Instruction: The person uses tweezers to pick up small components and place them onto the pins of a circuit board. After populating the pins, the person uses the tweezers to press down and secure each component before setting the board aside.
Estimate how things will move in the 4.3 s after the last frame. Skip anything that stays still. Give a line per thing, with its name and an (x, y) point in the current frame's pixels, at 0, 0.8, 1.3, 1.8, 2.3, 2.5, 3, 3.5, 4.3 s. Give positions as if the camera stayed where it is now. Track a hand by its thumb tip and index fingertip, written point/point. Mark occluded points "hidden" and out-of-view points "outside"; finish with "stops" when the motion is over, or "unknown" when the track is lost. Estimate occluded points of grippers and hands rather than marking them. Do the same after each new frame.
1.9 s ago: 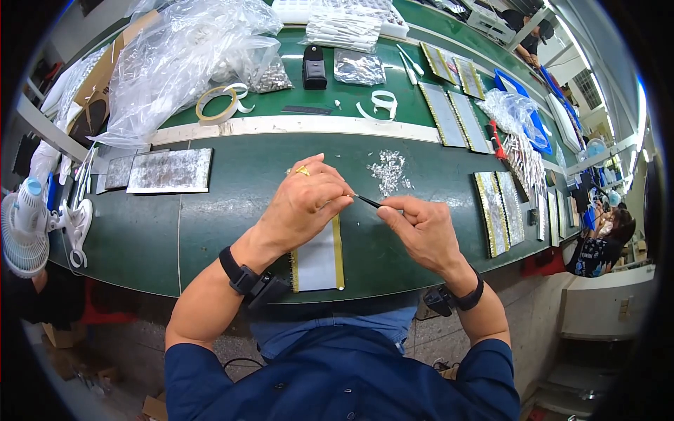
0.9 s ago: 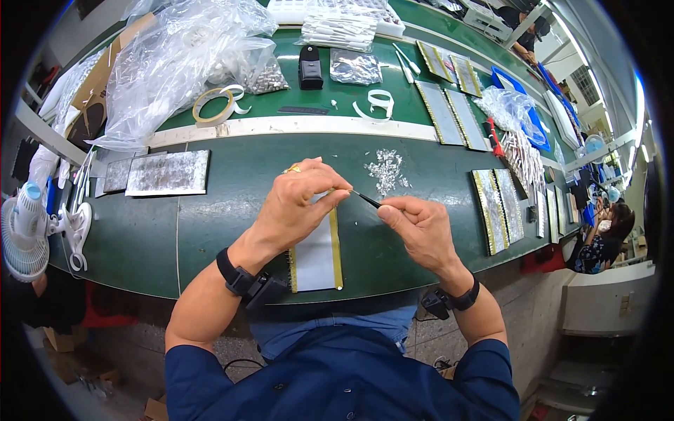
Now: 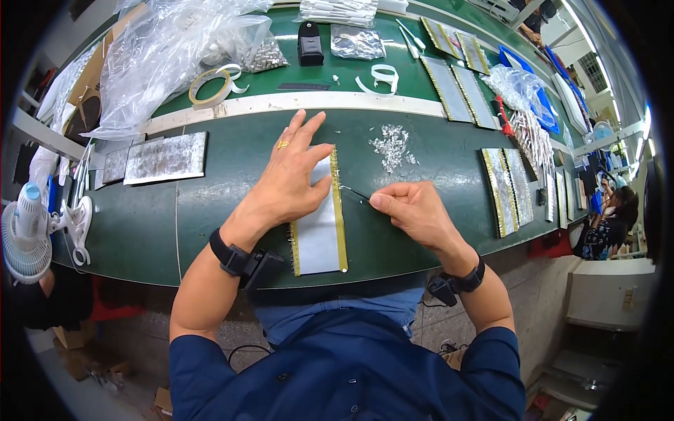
black tweezers: (359, 194) (357, 195) (385, 183) (418, 163) (416, 159) (407, 168) (360, 194) (357, 193) (425, 162)
right hand: (372, 198)/(370, 204) (369, 200)/(367, 204) (396, 190)/(392, 195) (426, 170)/(430, 172) (424, 168)/(426, 169) (416, 177)/(419, 172) (385, 203)/(383, 197) (377, 203)/(377, 194) (432, 172)/(437, 170)

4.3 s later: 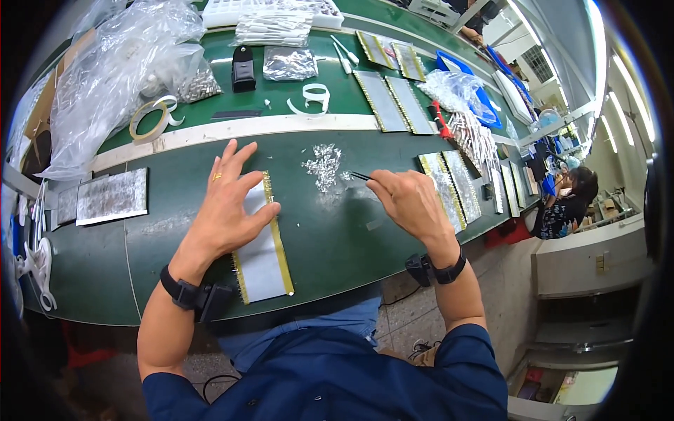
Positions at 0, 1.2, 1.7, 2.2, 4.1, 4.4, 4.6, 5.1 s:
black tweezers: (361, 176) (349, 180) (355, 181) (348, 180) (347, 182) (347, 182) (349, 183) (330, 194)
right hand: (369, 185)/(375, 183) (359, 182)/(361, 179) (363, 187)/(366, 183) (356, 188)/(360, 184) (356, 189)/(359, 188) (356, 190)/(359, 188) (357, 189)/(360, 187) (344, 207)/(346, 197)

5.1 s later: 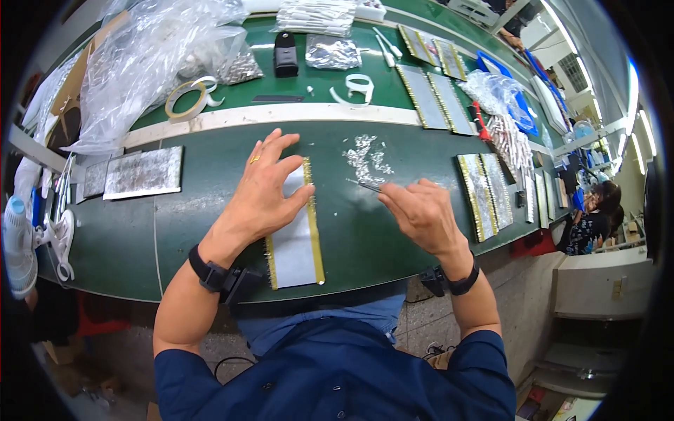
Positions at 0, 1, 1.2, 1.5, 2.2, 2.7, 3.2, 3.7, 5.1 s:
black tweezers: (369, 186) (335, 211) (334, 211) (334, 211) (390, 174) (388, 175) (384, 173) (346, 213) (389, 180)
right hand: (381, 200)/(384, 190) (356, 222)/(350, 207) (356, 222)/(349, 207) (354, 223)/(348, 208) (396, 186)/(401, 182) (395, 184)/(401, 184) (391, 183)/(395, 181) (365, 219)/(366, 211) (393, 193)/(399, 189)

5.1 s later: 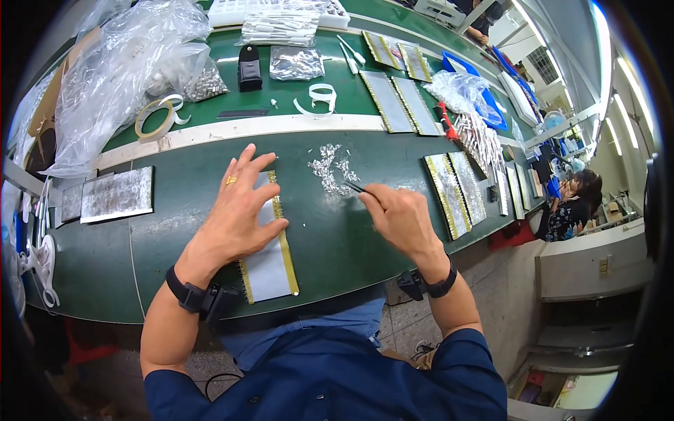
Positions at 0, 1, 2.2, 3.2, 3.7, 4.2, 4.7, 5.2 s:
black tweezers: (356, 187) (355, 181) (312, 223) (305, 229) (313, 224) (364, 178) stops
right hand: (361, 199)/(366, 195) (364, 189)/(368, 187) (336, 228)/(331, 220) (326, 235)/(321, 227) (329, 232)/(328, 223) (370, 189)/(376, 187) (366, 185)/(370, 186) (364, 185)/(368, 183)

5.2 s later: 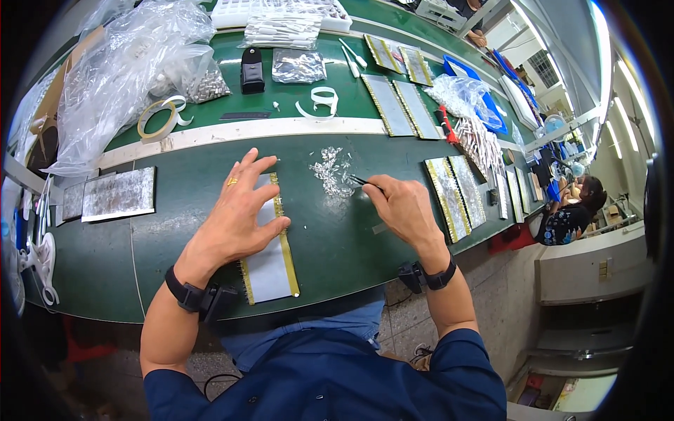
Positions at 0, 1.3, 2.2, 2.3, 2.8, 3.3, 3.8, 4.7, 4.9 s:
black tweezers: (360, 181) (351, 176) (324, 225) (323, 225) (321, 223) (320, 225) (307, 231) stops
right hand: (365, 189)/(369, 186) (361, 184)/(368, 183) (333, 225)/(333, 228) (332, 226)/(332, 228) (332, 226)/(334, 227) (336, 229)/(337, 222) (329, 237)/(330, 230) stops

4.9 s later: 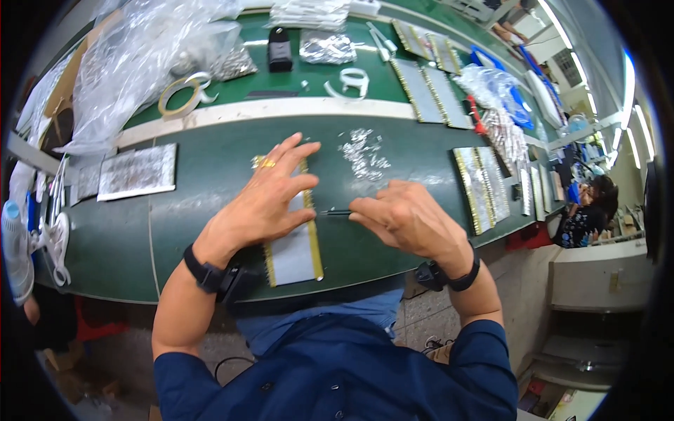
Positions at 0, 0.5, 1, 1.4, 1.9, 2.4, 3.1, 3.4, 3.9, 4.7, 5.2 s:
black tweezers: (339, 213) (386, 169) (383, 167) (376, 174) (339, 219) (336, 220) (336, 222) (353, 210) (382, 169) (379, 159) (380, 159)
right hand: (360, 220)/(363, 212) (395, 177)/(403, 177) (393, 173)/(401, 177) (389, 184)/(392, 179) (367, 225)/(357, 216) (362, 229)/(352, 218) (360, 229)/(354, 219) (371, 219)/(371, 210) (391, 178)/(401, 182) (389, 166)/(393, 165) (386, 167)/(398, 170)

